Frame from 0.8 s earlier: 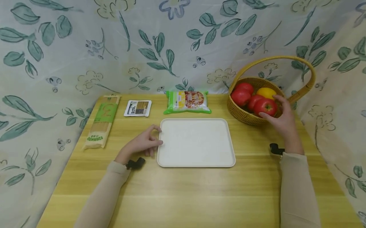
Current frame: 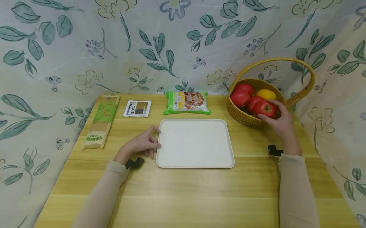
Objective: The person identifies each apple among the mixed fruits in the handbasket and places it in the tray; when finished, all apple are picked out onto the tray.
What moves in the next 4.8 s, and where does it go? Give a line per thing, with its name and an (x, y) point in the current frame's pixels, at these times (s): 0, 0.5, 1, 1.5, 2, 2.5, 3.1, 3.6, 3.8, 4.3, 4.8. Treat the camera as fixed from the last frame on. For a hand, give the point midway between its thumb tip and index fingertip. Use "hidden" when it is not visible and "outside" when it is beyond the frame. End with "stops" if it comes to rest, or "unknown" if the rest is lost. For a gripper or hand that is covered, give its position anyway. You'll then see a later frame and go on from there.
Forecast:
red apple: (265, 110) (263, 108) (230, 109) (197, 115) (175, 125) (172, 126) stops
right hand: (268, 107) (266, 105) (232, 108) (198, 112) (175, 122) (172, 124) (227, 95) (262, 96) (261, 100) (259, 104) (260, 103)

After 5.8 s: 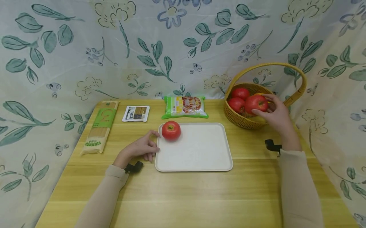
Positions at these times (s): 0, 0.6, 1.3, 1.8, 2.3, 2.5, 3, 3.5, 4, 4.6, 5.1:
red apple: (256, 105) (226, 116) (208, 130) stops
red apple: (236, 105) (236, 105) (236, 105) (236, 105) (236, 105) (236, 105) (236, 104) (239, 104) (243, 105) (238, 105) (192, 135)
right hand: (261, 101) (230, 113) (210, 128) (214, 124) (242, 99) (243, 97) (239, 98) (239, 99) (245, 100) (241, 102) (194, 134)

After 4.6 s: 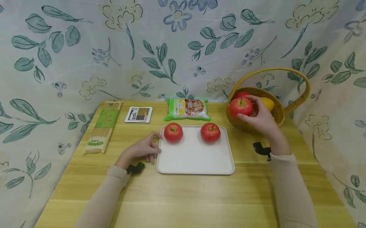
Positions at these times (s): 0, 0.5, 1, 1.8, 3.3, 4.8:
red apple: (241, 108) (194, 138) (176, 155) stops
red apple: (242, 96) (242, 96) (242, 96) (242, 96) (243, 100) (245, 110)
right hand: (244, 106) (197, 137) (179, 154) (244, 98) (249, 93) (251, 109)

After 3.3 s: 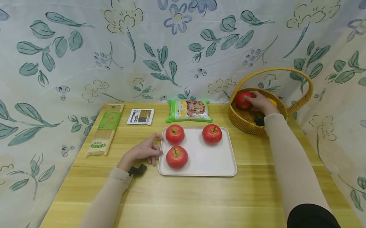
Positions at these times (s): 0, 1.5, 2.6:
red apple: (245, 101) (247, 111) (216, 155)
right hand: (251, 94) (253, 110) (221, 155)

